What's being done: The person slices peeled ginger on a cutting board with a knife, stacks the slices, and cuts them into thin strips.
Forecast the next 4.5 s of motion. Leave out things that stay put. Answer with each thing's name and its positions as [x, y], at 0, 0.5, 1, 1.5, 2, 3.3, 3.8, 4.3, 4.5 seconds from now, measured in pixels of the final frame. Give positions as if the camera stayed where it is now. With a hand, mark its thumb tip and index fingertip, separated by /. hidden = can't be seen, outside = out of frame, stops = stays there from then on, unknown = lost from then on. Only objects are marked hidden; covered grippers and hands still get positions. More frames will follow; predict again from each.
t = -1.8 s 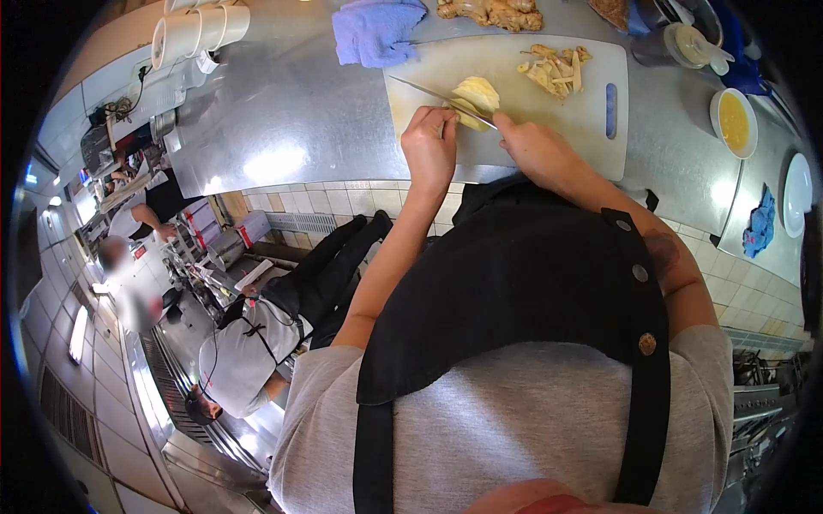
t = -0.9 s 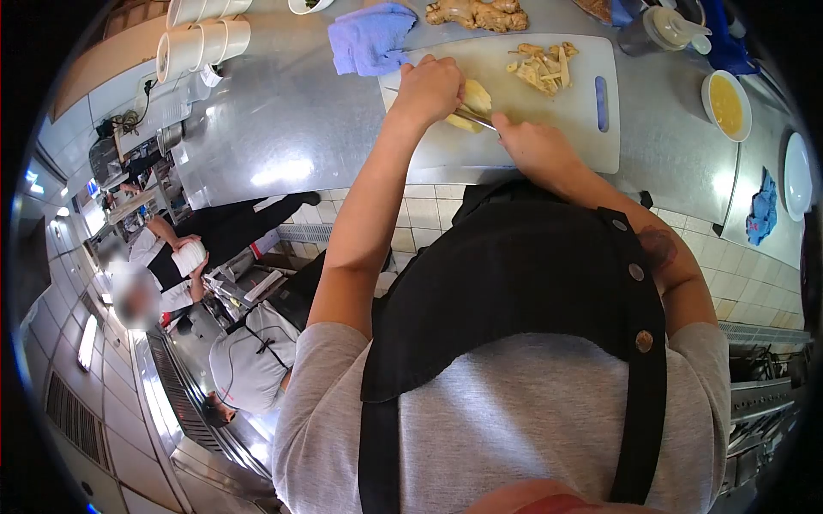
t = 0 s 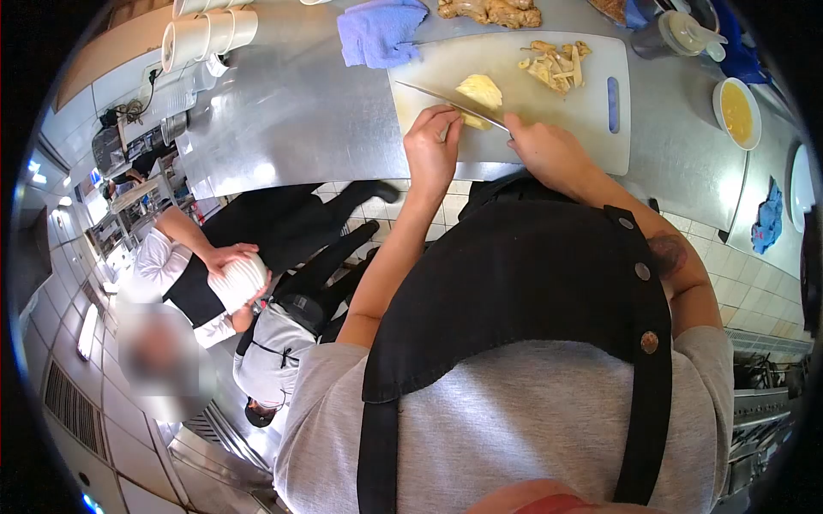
steel kitchen knife: [468, 111] [492, 127] [482, 121] [460, 106] [502, 130] [497, 134] [494, 130] [492, 122] [515, 134]
right hand: [510, 142]/[516, 130] [538, 169]/[542, 158] [529, 160]/[532, 148] [511, 144]/[510, 133] [552, 174]/[554, 160] [546, 179]/[550, 165] [544, 175]/[547, 161] [538, 165]/[539, 151] [563, 179]/[562, 162]

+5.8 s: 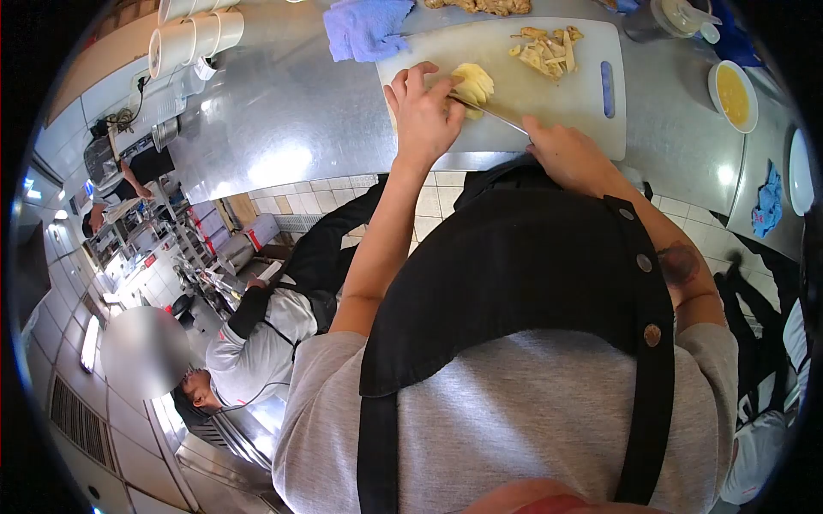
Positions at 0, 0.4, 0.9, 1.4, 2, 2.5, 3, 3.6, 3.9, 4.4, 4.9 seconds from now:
steel kitchen knife: [491, 114] [492, 116] [496, 116] [494, 114] [481, 115] [486, 132] [487, 131] [461, 117] [464, 115] [476, 117] [499, 118]
left hand: [453, 103]/[455, 87] [445, 90]/[445, 85] [459, 93]/[466, 89] [464, 84]/[463, 81] [431, 117]/[427, 114] [442, 121]/[439, 119] stops
right hand: [531, 148]/[535, 134] [533, 147]/[536, 134] [542, 146]/[537, 135] [539, 142]/[536, 130] [534, 146]/[531, 136] [537, 170]/[539, 156] [540, 169]/[542, 156] [519, 148]/[515, 136] [521, 149]/[516, 137] [535, 150]/[531, 138] [552, 151]/[555, 140]

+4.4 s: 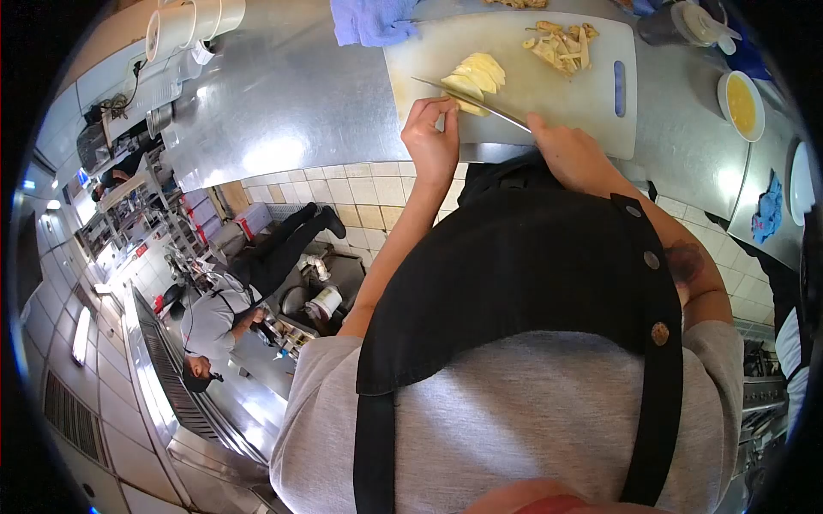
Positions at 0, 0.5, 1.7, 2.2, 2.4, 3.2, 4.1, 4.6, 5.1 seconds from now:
steel kitchen knife: [486, 108] [509, 110] [509, 125] [506, 124] [509, 126] [492, 113] [504, 112] [507, 113] [512, 115]
left hand: [451, 108]/[451, 105] [453, 108]/[452, 105] [450, 109]/[450, 106] [450, 110]/[449, 108] [449, 111]/[449, 108] [451, 109]/[451, 106] [452, 107]/[449, 104] [443, 102]/[449, 89] [474, 103]/[472, 101]
right hand: [545, 144]/[541, 132] [562, 146]/[565, 135] [560, 173]/[563, 155] [561, 171]/[565, 155] [565, 176]/[568, 159] [547, 154]/[547, 142] [567, 152]/[563, 137] [564, 147]/[557, 133] [561, 143]/[557, 134]

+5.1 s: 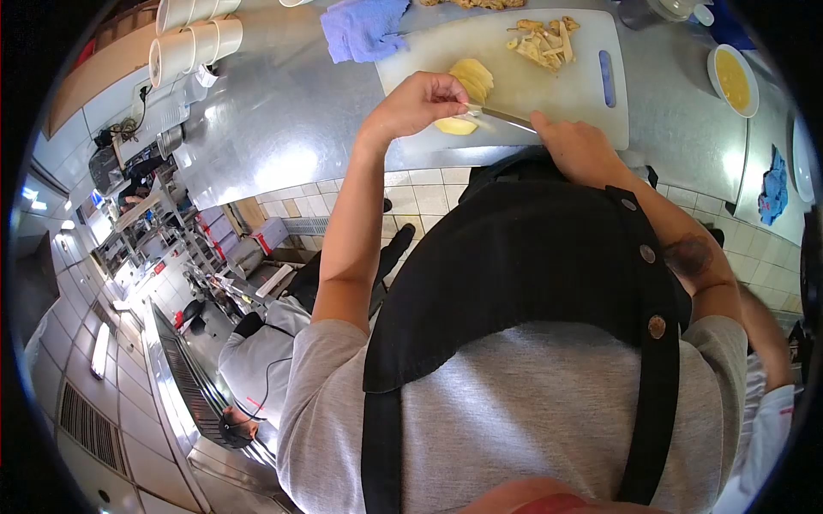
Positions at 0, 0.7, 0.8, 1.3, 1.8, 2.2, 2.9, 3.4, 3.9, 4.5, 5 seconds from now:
steel kitchen knife: [502, 117] [497, 116] [497, 115] [497, 116] [496, 114] [500, 114] [485, 124] [490, 129] [490, 128] [475, 122] [471, 124]
left hand: [464, 108]/[461, 107] [452, 91]/[454, 87] [454, 89]/[455, 83] [446, 85]/[446, 79] [446, 83]/[443, 74] [463, 92]/[456, 86] [440, 152]/[421, 140] [459, 140]/[436, 128] [456, 142]/[438, 135] [452, 129]/[440, 122] [452, 128]/[446, 123]
right hand: [552, 139]/[548, 131] [553, 139]/[548, 129] [553, 138]/[548, 129] [552, 138]/[546, 127] [551, 137]/[547, 127] [554, 138]/[549, 127] [535, 160]/[541, 143] [531, 164]/[538, 150] [529, 165]/[534, 149] [516, 156]/[524, 141] [512, 160]/[521, 147]

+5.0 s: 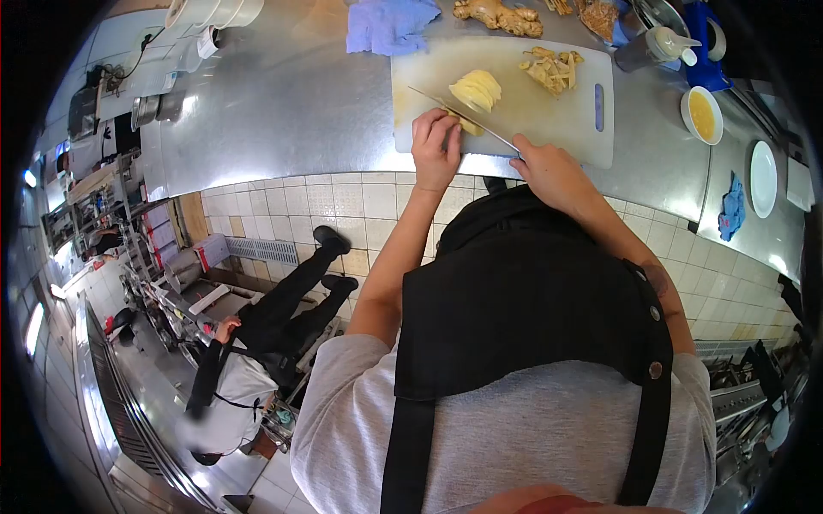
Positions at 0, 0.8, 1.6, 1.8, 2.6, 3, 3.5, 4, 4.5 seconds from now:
steel kitchen knife: [480, 125] [497, 138] [499, 148] [494, 144] [478, 121] [491, 121] [492, 123] [484, 133] [495, 143]
left hand: [458, 128]/[455, 120] [454, 126]/[453, 121] [455, 129]/[453, 123] [454, 128]/[453, 123] [455, 126]/[452, 121] [462, 108]/[458, 98] [460, 102]/[458, 96] [454, 128]/[453, 122] [456, 127]/[453, 120]
right hand: [514, 163]/[522, 153] [536, 180]/[542, 175] [540, 193]/[552, 183] [536, 190]/[547, 180] [517, 156]/[525, 149] [521, 153]/[532, 145] [520, 152]/[530, 146] [524, 174]/[533, 166] [534, 189]/[545, 179]

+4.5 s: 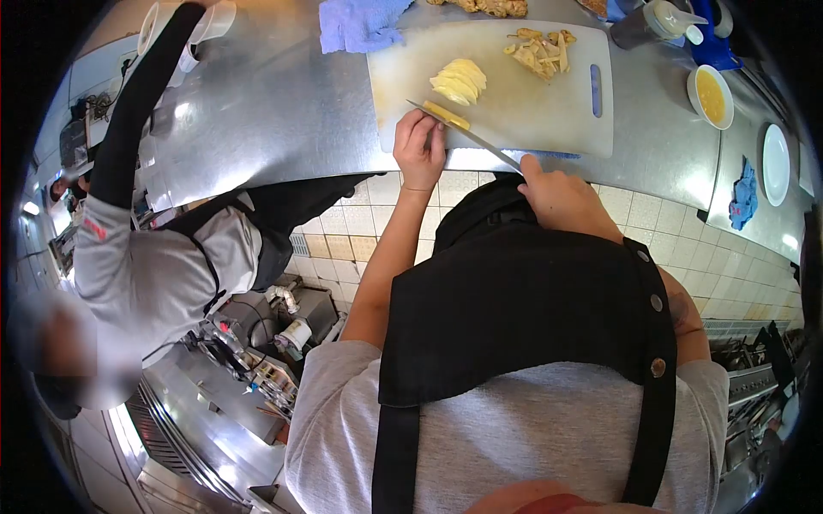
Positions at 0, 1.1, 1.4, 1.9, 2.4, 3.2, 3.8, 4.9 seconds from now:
steel kitchen knife: [480, 141] [452, 117] [495, 144] [485, 129] [491, 130] [496, 137] [491, 136] [534, 129]
left hand: [439, 123]/[435, 118] [438, 124]/[437, 121] [437, 124]/[436, 120] [439, 125]/[435, 119] [443, 105]/[438, 105] [442, 103]/[435, 97] [466, 132]/[441, 119] [464, 112]/[436, 80]
right hand: [524, 189]/[536, 176] [493, 157]/[501, 147] [536, 185]/[545, 173] [524, 167]/[535, 156] [523, 162]/[534, 149] [531, 173]/[542, 162] [527, 176]/[539, 164] [558, 177]/[569, 167]

